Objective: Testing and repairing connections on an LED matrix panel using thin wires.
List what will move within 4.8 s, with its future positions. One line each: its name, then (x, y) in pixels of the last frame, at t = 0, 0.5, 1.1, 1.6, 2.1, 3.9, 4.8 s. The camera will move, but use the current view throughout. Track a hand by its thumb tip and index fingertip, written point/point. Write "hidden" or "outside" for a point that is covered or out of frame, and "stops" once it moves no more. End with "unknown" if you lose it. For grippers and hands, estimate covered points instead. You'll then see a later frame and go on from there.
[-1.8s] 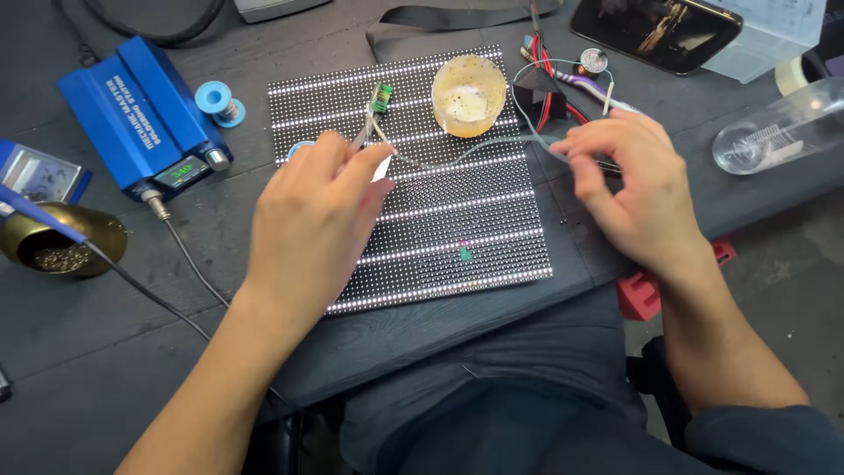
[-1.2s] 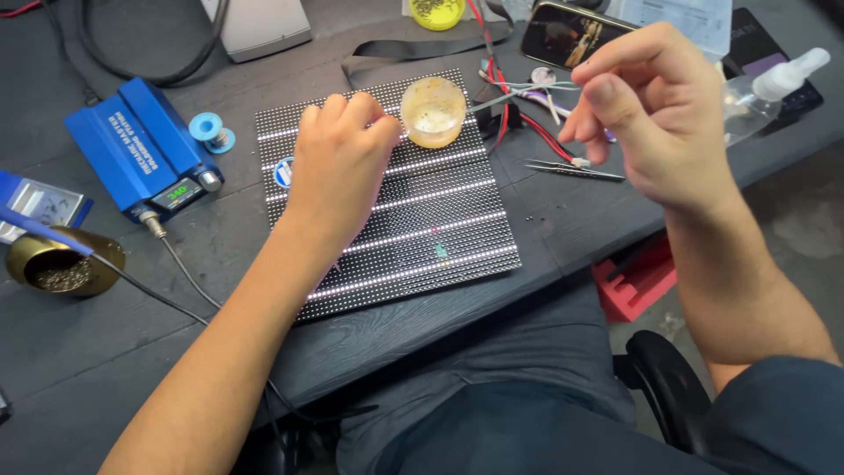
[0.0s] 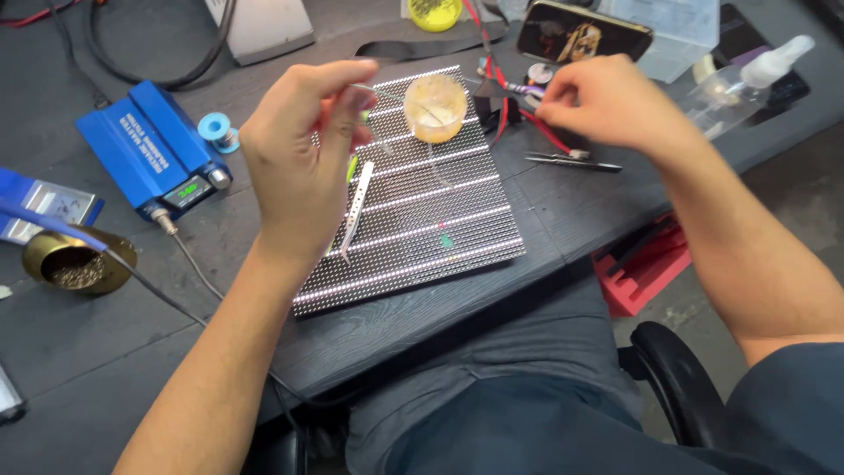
thin light-blue test wire with white probes: (435, 172) (499, 153) (433, 178) (408, 173) (393, 179) (388, 195) (394, 194)
left hand: (352, 83)/(367, 73) (375, 68)/(375, 65) (413, 127)/(421, 117) (389, 116)/(410, 119) (417, 155)/(414, 131) (427, 144)/(423, 137) (427, 154)/(422, 146)

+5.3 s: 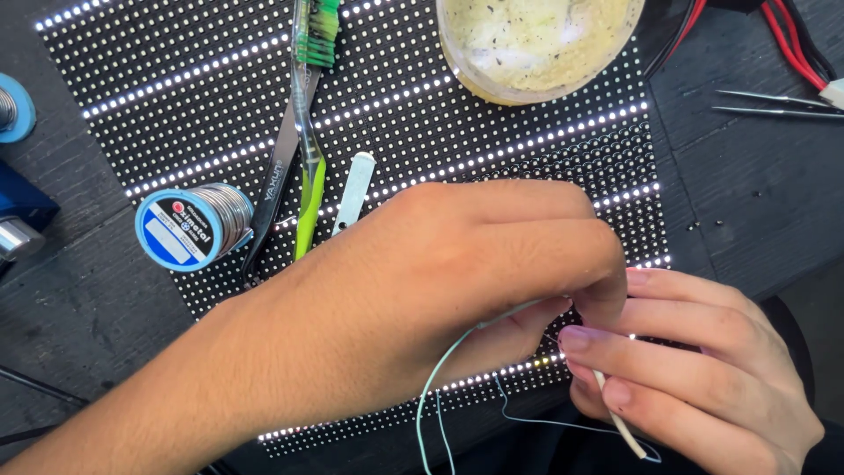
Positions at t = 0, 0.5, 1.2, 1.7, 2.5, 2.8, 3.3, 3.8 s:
thin light-blue test wire with white probes: (438, 406) (436, 405) (435, 410) (443, 407) (463, 396) (460, 398) (449, 406) (445, 406)
left hand: (542, 329)/(538, 334) (537, 332)/(533, 337) (525, 335)/(530, 344) (535, 338)/(541, 348) (550, 335)/(559, 344) (544, 341)/(551, 350) (527, 339)/(535, 353) (521, 345)/(528, 359)
right hand: (565, 381)/(609, 378) (566, 388)/(608, 379) (567, 386)/(615, 384) (582, 394)/(624, 390) (600, 394)/(647, 394) (594, 393)/(633, 391) (581, 388)/(622, 383) (576, 388)/(613, 383)

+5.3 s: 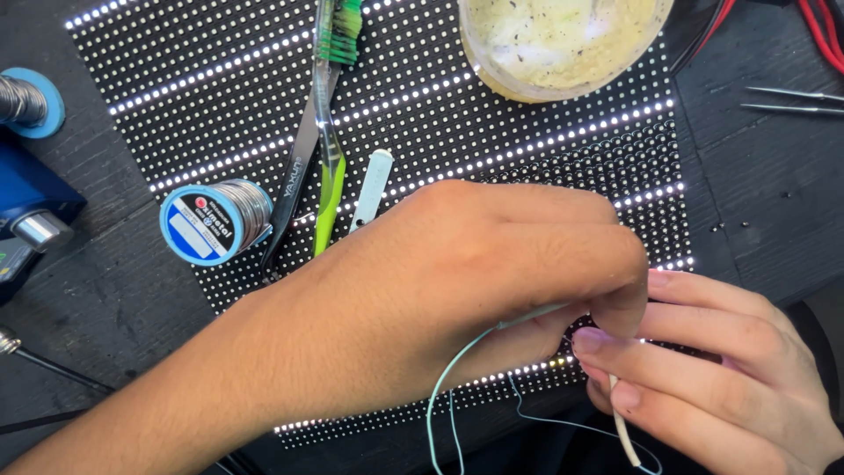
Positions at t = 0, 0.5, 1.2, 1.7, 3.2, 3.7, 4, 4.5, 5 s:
thin light-blue test wire with white probes: (451, 406) (420, 443) (376, 452) (370, 447) (369, 453) stops
left hand: (516, 354)/(529, 370) (497, 367)/(502, 392) (444, 364)/(430, 389) (448, 366)/(412, 379) (441, 368)/(412, 388) (444, 375)/(412, 389) (452, 383)/(393, 400) (461, 376)/(415, 388) (452, 389)/(402, 399)
right hand: (588, 382)/(618, 381) (584, 411)/(597, 400) (518, 403)/(552, 414) (493, 373)/(542, 400) (497, 386)/(540, 410) (490, 381)/(537, 408) (484, 387)/(538, 411) (495, 386)/(538, 416) (492, 382)/(540, 411)

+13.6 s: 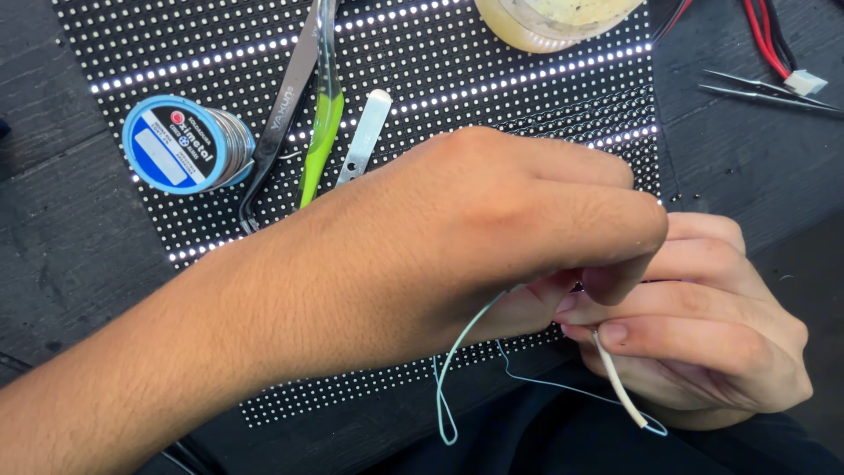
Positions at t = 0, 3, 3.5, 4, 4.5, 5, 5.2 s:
thin light-blue test wire with white probes: (438, 383) (441, 352) (462, 360) (466, 225) (463, 235) (477, 253) (476, 252)
left hand: (635, 221)/(661, 199) (613, 123)/(637, 100) (551, 209)/(565, 192) (472, 251)/(473, 238) (485, 345)/(517, 324) (480, 345)/(505, 309) (482, 353)/(503, 316)
right hand: (567, 336)/(610, 331) (579, 341)/(611, 313) (566, 337)/(598, 304) (545, 308)/(586, 298) (540, 309)/(562, 295) (543, 307)/(564, 302) (540, 305)/(559, 308)

